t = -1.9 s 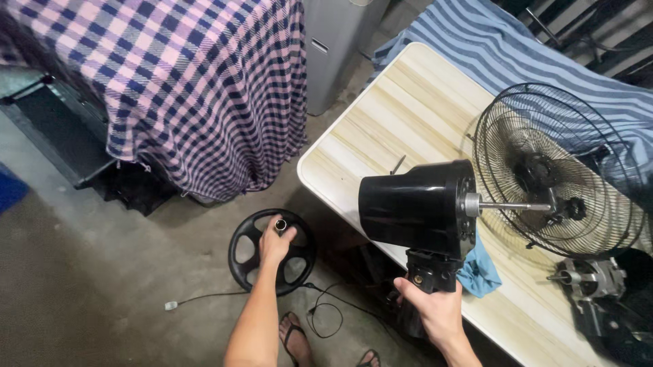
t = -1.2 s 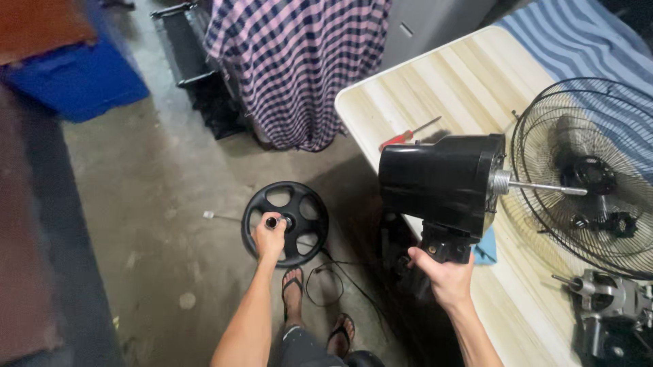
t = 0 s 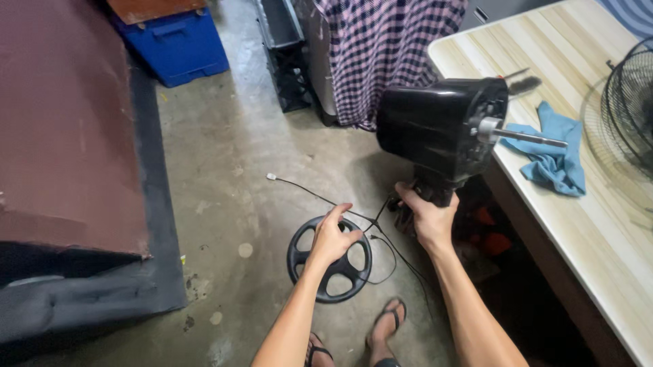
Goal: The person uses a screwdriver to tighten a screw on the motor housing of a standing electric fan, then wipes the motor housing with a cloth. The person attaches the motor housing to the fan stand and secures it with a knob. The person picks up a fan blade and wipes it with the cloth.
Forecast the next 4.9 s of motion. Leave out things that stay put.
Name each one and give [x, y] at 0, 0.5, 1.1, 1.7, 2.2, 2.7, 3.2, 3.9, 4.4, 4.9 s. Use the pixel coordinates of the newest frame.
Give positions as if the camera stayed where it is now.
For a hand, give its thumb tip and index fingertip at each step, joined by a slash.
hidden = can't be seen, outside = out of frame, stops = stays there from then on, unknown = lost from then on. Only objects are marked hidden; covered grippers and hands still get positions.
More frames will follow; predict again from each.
black fan motor housing: [439, 127] [353, 121] [336, 151] [373, 152] [395, 176] [408, 190] [395, 198] [392, 201] [401, 200] [383, 202]
fan stand with round black base: [330, 259] [330, 259] [330, 259] [336, 264] [335, 274] [337, 279] [338, 280] [337, 283] [335, 284] [333, 286]
small black locking knob: hidden hidden [319, 220] [338, 200] [357, 198] [370, 212] [362, 222] [360, 225] [359, 218] [354, 228]
left hand: [358, 235]/[347, 206] [323, 209]/[332, 194] [319, 227]/[319, 206] [350, 223]/[347, 208] [373, 241]/[361, 233] [375, 243]/[364, 238] stops
right hand: [400, 188]/[408, 185] [337, 195]/[339, 192] [331, 216]/[327, 191] [357, 193]/[350, 169] [379, 196]/[373, 175] [391, 207]/[383, 188] [383, 217]/[374, 198] [380, 221]/[370, 204] [380, 216]/[373, 195] [372, 223]/[361, 203]

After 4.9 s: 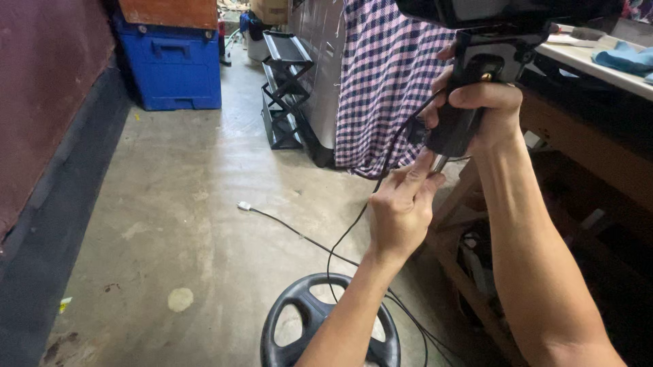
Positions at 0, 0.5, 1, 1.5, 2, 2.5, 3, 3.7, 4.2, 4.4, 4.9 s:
black fan motor housing: [505, 14] [506, 26] [511, 39] [501, 44] [499, 44] [497, 45] [496, 45] [496, 50] [496, 39] [497, 32] [499, 24]
fan stand with round black base: [331, 326] [335, 327] [339, 333] [365, 309] stops
small black locking knob: [415, 131] [413, 139] [411, 152] [415, 153] hidden hidden hidden hidden hidden [427, 154] [427, 147]
left hand: [438, 178]/[431, 146] [440, 173]/[403, 143] [441, 179]/[403, 140] [415, 143]/[414, 140] [424, 132]/[417, 152] [427, 122]/[413, 140] [431, 131]/[419, 137] [424, 149]/[416, 138] [425, 144]/[419, 158] [429, 151]/[442, 134] [432, 143]/[423, 129]
right hand: [462, 99]/[442, 58] [455, 112]/[445, 85] [447, 113]/[437, 113] [456, 116]/[434, 123] [470, 119]/[427, 125] [452, 119]/[432, 124] [442, 124]/[437, 130] [447, 125]/[440, 128] [446, 124]/[439, 126] [444, 126]/[436, 129] [497, 128]/[432, 128]

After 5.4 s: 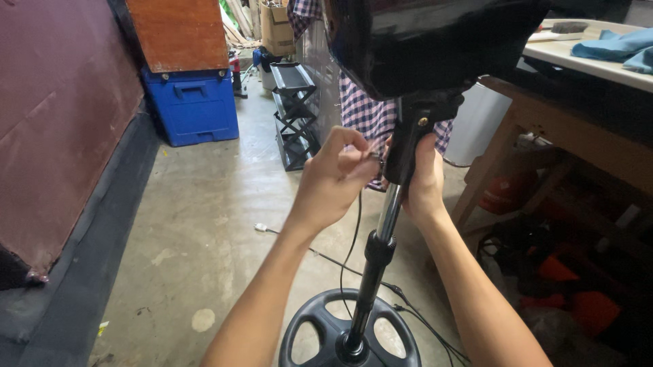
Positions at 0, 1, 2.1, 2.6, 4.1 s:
black fan motor housing: [428, 44] [417, 49] [406, 51] [406, 54] [387, 53]
small black locking knob: [375, 158] [371, 170] [359, 171] [360, 172] [356, 157]
left hand: [380, 161]/[367, 147] [370, 156]/[365, 193] [369, 178]/[360, 158] [377, 169]/[366, 153] [368, 138]/[356, 148]
right hand: [436, 142]/[390, 143] [440, 148]/[383, 146] [389, 161]/[376, 156] [392, 159]/[377, 155] [388, 150]/[364, 156]

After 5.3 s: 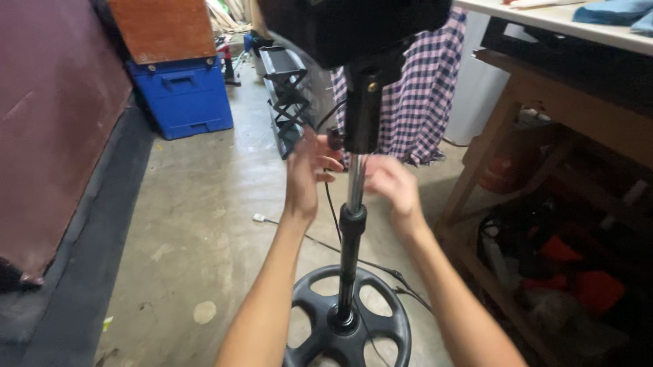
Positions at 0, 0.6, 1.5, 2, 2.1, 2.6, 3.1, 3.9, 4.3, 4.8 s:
black fan motor housing: [355, 31] [360, 23] [354, 21] [345, 15] [346, 14] [343, 21] [346, 16] [341, 16] [340, 17] [335, 10]
left hand: [307, 133]/[338, 141] [346, 136]/[338, 142] [352, 158]/[343, 117] [342, 144]/[337, 126] [342, 141]/[326, 143] [334, 127]/[335, 138] [328, 111]/[321, 138] [334, 116]/[327, 127] [326, 119]/[332, 144] [325, 122]/[325, 146]
right hand: [376, 174]/[366, 167] [355, 106]/[352, 120] [356, 104]/[350, 118] [371, 114]/[347, 122] [371, 114]/[348, 123] [367, 120]/[344, 118] [369, 113]/[348, 109] [349, 93]/[345, 111] [348, 97]/[341, 115] [344, 97]/[340, 117]

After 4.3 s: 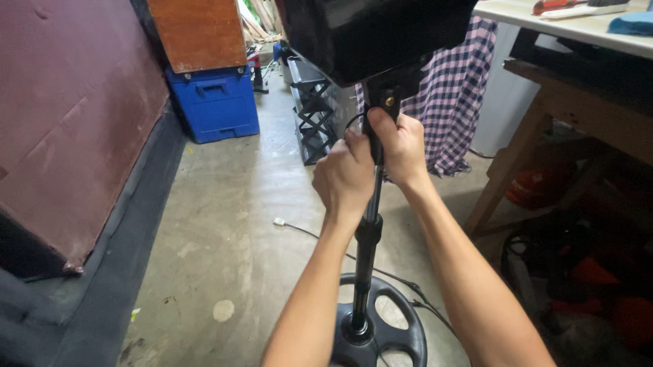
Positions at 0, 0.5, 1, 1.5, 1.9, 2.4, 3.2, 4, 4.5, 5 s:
black fan motor housing: [372, 39] [368, 33] [372, 20] [371, 19] [351, 24] [341, 18] [359, 17] [365, 16] [367, 34] [335, 47]
left hand: [354, 132]/[357, 156] [352, 135]/[350, 158] [357, 128]/[353, 136] [347, 124]/[354, 152] [351, 137]/[343, 147] [333, 132]/[344, 151] [345, 134]/[342, 149] [345, 130]/[348, 165] [354, 153]/[342, 157] [299, 94]/[305, 105]
right hand: [376, 113]/[368, 129] [372, 112]/[366, 131] [374, 112]/[370, 129] [370, 113]/[364, 129] [363, 117]/[359, 129] [351, 121]/[349, 130] [344, 226]/[344, 210] [354, 117]/[354, 128] [354, 133]/[355, 140] [421, 37]/[423, 31]

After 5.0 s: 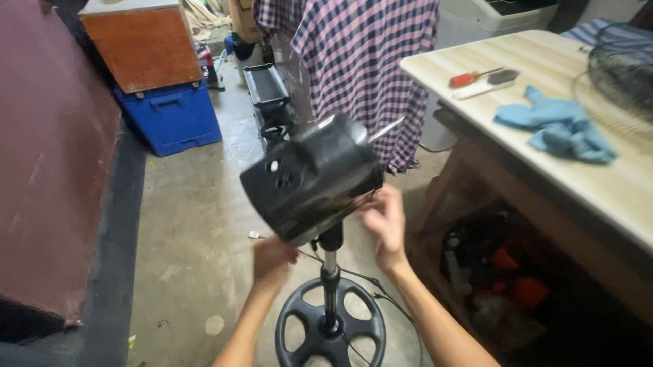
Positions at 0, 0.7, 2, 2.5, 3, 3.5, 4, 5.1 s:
black fan motor housing: [311, 180] [331, 199] [291, 175] [289, 176] [274, 179] [274, 179] [278, 173] [225, 145]
fan stand with round black base: [331, 314] [331, 314] [311, 278] [309, 267] [375, 242] [375, 242] [320, 253] [260, 225]
left hand: [292, 226]/[295, 221] [281, 196]/[294, 194] [319, 241]/[314, 217] [313, 234]/[295, 221] [420, 232]/[417, 234] [430, 204]/[426, 209] [315, 224]/[291, 234] [262, 210]/[246, 207]
right hand: [368, 213]/[370, 183] [366, 171]/[366, 145] [309, 165]/[324, 113] [320, 171]/[328, 123] [527, 159]/[521, 156] [536, 155]/[524, 160] [321, 143]/[311, 159] [254, 105]/[256, 130]

